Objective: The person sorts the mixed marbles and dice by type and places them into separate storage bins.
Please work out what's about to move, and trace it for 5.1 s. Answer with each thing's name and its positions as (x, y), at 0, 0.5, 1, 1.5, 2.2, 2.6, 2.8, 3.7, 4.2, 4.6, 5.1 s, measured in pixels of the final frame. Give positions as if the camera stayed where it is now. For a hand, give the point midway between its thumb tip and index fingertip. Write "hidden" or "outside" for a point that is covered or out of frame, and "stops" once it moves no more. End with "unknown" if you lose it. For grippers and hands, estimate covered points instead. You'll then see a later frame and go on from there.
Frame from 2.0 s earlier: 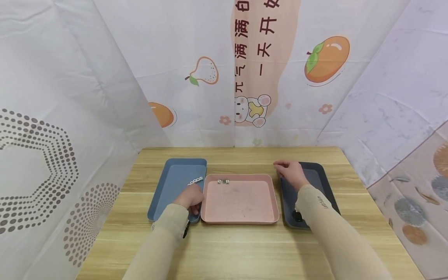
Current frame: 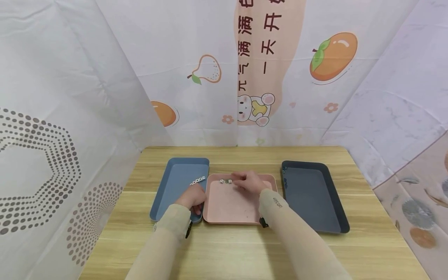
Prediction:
green glass marble: (226, 181) (226, 181) (226, 181) (226, 181) (228, 183) (229, 185) (229, 187) (242, 180) (263, 171) (280, 169) (288, 176)
right hand: (230, 180) (228, 184) (224, 186) (225, 187) (226, 188) (226, 192) (226, 194) (239, 185) (261, 172) (279, 171) (289, 178)

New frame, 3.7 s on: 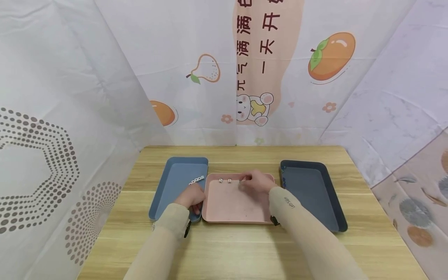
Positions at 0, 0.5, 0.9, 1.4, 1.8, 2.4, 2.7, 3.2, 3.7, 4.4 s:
green glass marble: (241, 180) (261, 170) (279, 169) (287, 175) (289, 180) (291, 183) (291, 183) (291, 182) (288, 182) hidden
right hand: (238, 184) (260, 172) (277, 171) (287, 177) (290, 183) (292, 185) (293, 184) (294, 184) (294, 183) (278, 181)

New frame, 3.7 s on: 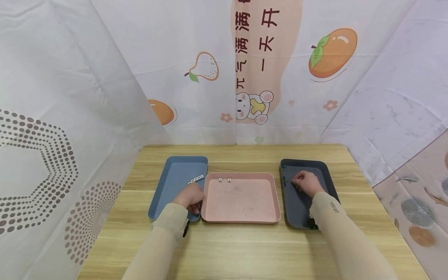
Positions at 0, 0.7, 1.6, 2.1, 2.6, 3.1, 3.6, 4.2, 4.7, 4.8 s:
left hand: (199, 201) (199, 201) (198, 202) (200, 202) (210, 189) (228, 177) (227, 180) (228, 183) (229, 188) (230, 188)
right hand: (294, 182) (278, 180) (275, 194) stops

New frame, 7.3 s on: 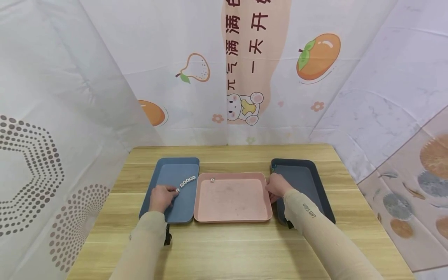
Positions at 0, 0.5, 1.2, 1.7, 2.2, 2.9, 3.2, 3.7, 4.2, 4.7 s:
left hand: (173, 194) (176, 193) (177, 184) (199, 176) (211, 178) (213, 180) (215, 181) (215, 182) (213, 182) (214, 187)

